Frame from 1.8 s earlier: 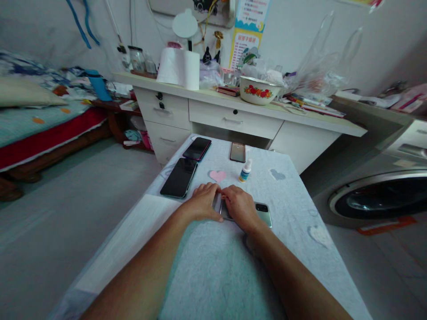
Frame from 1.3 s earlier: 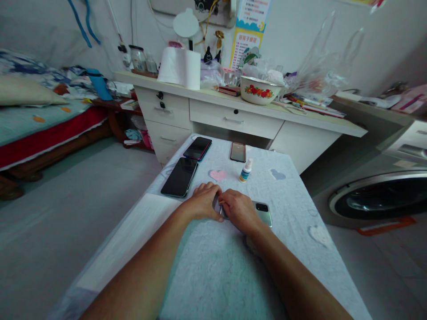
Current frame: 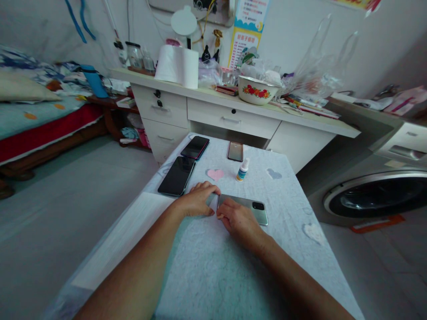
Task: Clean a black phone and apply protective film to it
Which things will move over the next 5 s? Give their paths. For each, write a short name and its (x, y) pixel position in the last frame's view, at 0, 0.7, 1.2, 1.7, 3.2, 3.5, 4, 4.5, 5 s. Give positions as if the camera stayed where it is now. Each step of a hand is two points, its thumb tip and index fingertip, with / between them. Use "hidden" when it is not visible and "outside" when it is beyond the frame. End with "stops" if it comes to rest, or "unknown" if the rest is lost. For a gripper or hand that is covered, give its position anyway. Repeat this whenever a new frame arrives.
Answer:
small orange cleaning cloth: (220, 217) (223, 217) (236, 218) (226, 216) (243, 216) (233, 214) (220, 214) (244, 214) (240, 211)
right hand: (224, 217)/(218, 218) (226, 216)/(220, 218) (240, 218)/(236, 221) (228, 217)/(223, 218) (247, 218)/(243, 221) (235, 214)/(231, 216) (222, 213)/(218, 215) (248, 215)/(243, 216) (243, 212)/(238, 212)

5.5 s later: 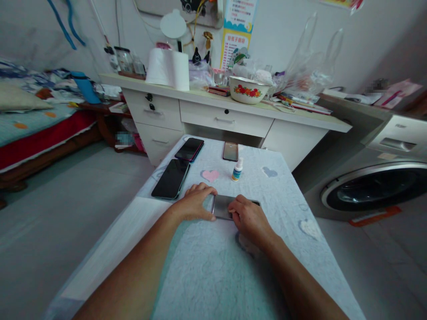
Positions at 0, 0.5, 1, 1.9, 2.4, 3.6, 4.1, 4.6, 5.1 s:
small orange cleaning cloth: (232, 212) (246, 209) (236, 209) (239, 206) (246, 203) (242, 208) (240, 219) (241, 209) (243, 200)
right hand: (235, 212)/(230, 212) (249, 209)/(245, 210) (238, 209)/(234, 210) (242, 207)/(236, 208) (249, 204)/(243, 204) (246, 209)/(238, 211) (244, 219)/(236, 223) (244, 209)/(237, 212) (246, 200)/(240, 201)

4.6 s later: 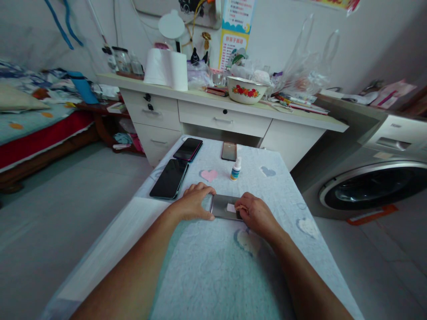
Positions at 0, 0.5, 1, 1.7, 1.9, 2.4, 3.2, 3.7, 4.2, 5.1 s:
small orange cleaning cloth: (239, 208) (241, 199) (236, 201) (251, 199) (253, 200) (244, 201) (258, 200) (250, 200) (255, 200) (264, 208)
right hand: (242, 208)/(236, 211) (244, 200)/(239, 201) (238, 200)/(233, 202) (252, 199)/(248, 201) (254, 198)/(250, 201) (246, 201)/(241, 202) (260, 200)/(255, 202) (252, 199)/(247, 202) (257, 200)/(251, 202) (266, 210)/(260, 210)

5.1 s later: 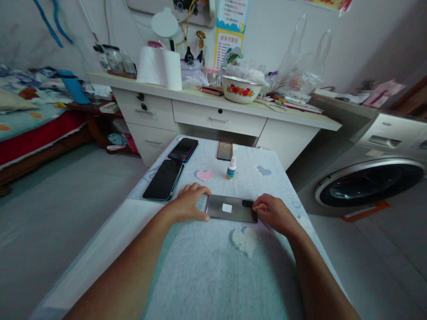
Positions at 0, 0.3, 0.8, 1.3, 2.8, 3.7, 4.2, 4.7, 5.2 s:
right hand: (260, 209)/(254, 209) (258, 205)/(254, 205) (259, 204)/(254, 206) (261, 217)/(258, 219) (257, 205)/(255, 208) (257, 199)/(254, 201) (259, 207)/(256, 210) (257, 199)/(254, 201) (258, 205)/(254, 205)

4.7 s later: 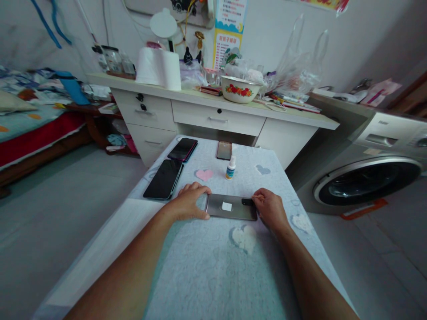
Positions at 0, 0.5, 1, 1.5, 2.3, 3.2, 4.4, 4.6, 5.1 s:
small orange cleaning cloth: (257, 197) (257, 201) (254, 202) (254, 202) (254, 203) (249, 200) (255, 203) (252, 204) (243, 204)
right hand: (256, 198)/(253, 200) (258, 203)/(254, 204) (254, 201)/(251, 201) (253, 201)/(251, 203) (255, 202)/(253, 205) (249, 199)/(246, 201) (254, 203)/(252, 205) (252, 204)/(249, 206) (246, 205)/(240, 207)

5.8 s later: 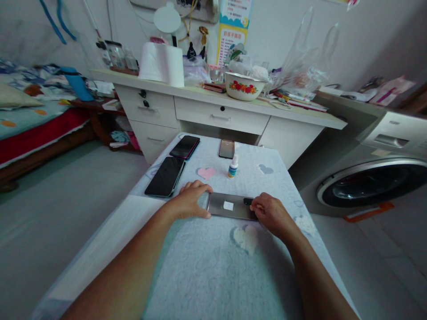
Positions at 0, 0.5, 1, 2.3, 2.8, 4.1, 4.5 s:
small orange cleaning cloth: (254, 207) (247, 206) (259, 207) (250, 208) (237, 213) (232, 222) (236, 227)
left hand: (208, 217)/(213, 194) (208, 217)/(212, 194) (208, 217)/(213, 194) (210, 214)/(213, 189) (235, 225)/(229, 214) (224, 215)/(225, 212) (224, 218)/(225, 214)
right hand: (257, 208)/(252, 211) (249, 207)/(244, 210) (261, 208)/(257, 211) (245, 211)/(248, 211) (231, 220)/(236, 211) (229, 227)/(231, 229) (231, 220)/(228, 210)

